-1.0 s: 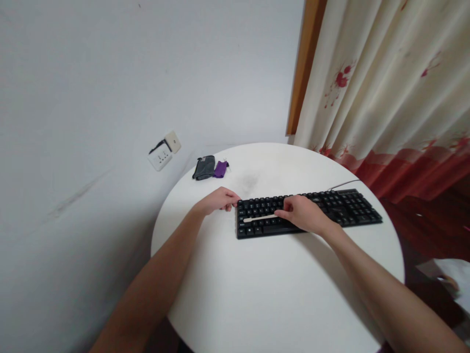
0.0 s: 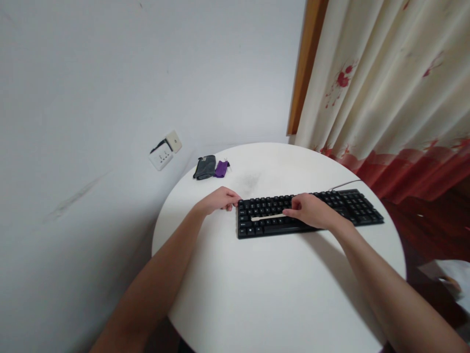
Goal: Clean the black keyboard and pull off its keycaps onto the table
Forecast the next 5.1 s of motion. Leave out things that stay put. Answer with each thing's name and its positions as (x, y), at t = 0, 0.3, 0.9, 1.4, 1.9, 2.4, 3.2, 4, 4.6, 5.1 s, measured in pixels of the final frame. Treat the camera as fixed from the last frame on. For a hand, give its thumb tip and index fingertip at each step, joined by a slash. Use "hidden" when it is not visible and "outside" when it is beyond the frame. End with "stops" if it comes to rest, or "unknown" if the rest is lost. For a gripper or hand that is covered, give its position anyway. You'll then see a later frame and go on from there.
cream toothbrush: (272, 216) (276, 216) (261, 218) (285, 214) (283, 215) (278, 216) (291, 213) (296, 212) (299, 210) (296, 207)
right hand: (285, 212)/(296, 215) (289, 211)/(300, 215) (273, 214)/(285, 218) (296, 210)/(308, 213) (295, 210)/(306, 213) (291, 210)/(302, 214) (301, 209)/(314, 212) (306, 207)/(318, 210) (309, 202)/(320, 205) (304, 195)/(307, 202)

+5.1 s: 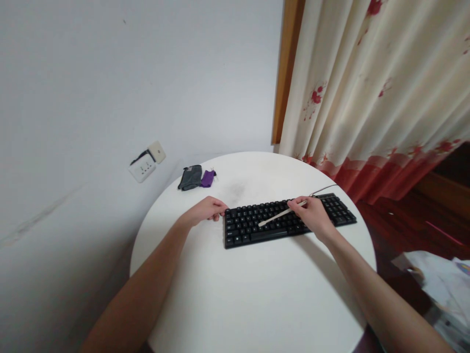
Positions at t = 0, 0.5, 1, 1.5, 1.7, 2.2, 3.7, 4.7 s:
cream toothbrush: (281, 214) (298, 214) (326, 211) (319, 212) (313, 213) (335, 209) (351, 205) (285, 204)
right hand: (287, 201)/(291, 208) (307, 203)/(313, 208) (334, 201)/(340, 205) (325, 203)/(331, 208) (322, 203)/(327, 209) (342, 199)/(345, 203) (361, 193)/(364, 199) (303, 197)/(302, 204)

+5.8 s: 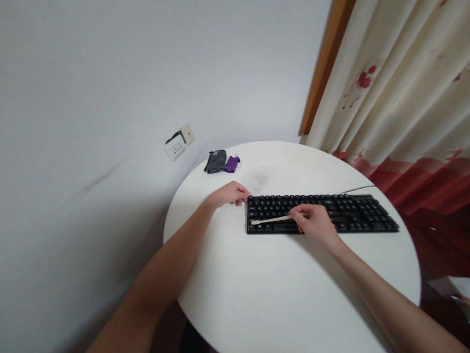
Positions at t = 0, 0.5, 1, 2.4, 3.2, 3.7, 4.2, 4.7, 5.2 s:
cream toothbrush: (275, 220) (280, 218) (278, 219) (285, 218) (296, 216) (291, 216) (304, 216) (293, 217) (312, 217)
right hand: (292, 211)/(289, 218) (295, 211)/(293, 217) (293, 211)/(293, 220) (300, 210)/(300, 219) (310, 207)/(308, 212) (305, 207)/(306, 216) (316, 207)/(316, 214) (308, 209)/(309, 220) (326, 209)/(326, 218)

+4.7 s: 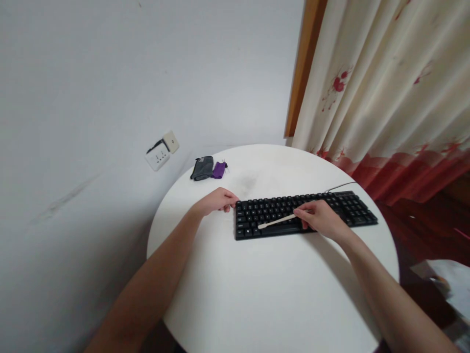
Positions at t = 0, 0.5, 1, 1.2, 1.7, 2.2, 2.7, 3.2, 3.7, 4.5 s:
cream toothbrush: (281, 220) (299, 217) (317, 217) (321, 216) (329, 215) (346, 214) (374, 210) (379, 210) (388, 211) (392, 212)
right hand: (294, 211)/(296, 221) (312, 209)/(313, 218) (331, 208)/(332, 217) (333, 208)/(335, 217) (342, 208)/(344, 216) (360, 205)/(361, 212) (394, 200)/(393, 208) (397, 203)/(397, 209) (403, 204)/(405, 211) (408, 207)/(414, 217)

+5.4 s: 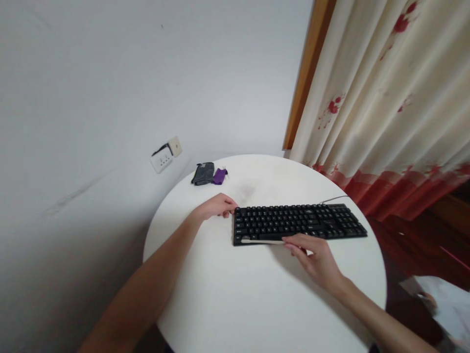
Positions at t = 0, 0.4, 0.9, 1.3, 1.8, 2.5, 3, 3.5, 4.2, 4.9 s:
cream toothbrush: (267, 241) (253, 246) (253, 249) (253, 249) (255, 247) (257, 246) (268, 245) (283, 243) (264, 245) (310, 240)
right hand: (290, 244)/(282, 242) (275, 255)/(268, 251) (273, 255)/(276, 261) (273, 255)/(275, 262) (276, 253)/(278, 260) (277, 251)/(281, 259) (287, 249)/(291, 257) (301, 248)/(304, 254) (284, 246)/(287, 254) (331, 246)/(332, 248)

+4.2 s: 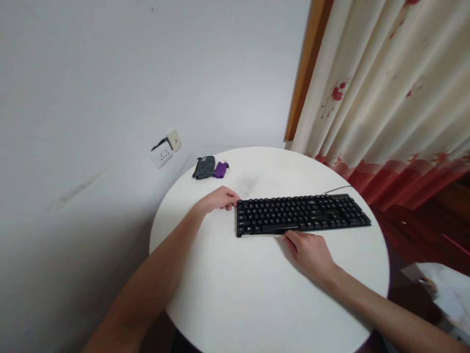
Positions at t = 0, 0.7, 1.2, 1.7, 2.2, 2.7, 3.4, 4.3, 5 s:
cream toothbrush: (267, 235) (313, 230) (311, 230) (318, 229) (349, 226) (330, 226) (376, 221) (390, 219) (293, 180)
right hand: (286, 237)/(290, 244) (333, 235)/(334, 237) (332, 235)/(332, 238) (341, 234)/(339, 237) (372, 232)/(369, 235) (352, 229)/(348, 231) (396, 224)/(392, 225) (413, 222)/(411, 225) (308, 178)/(312, 190)

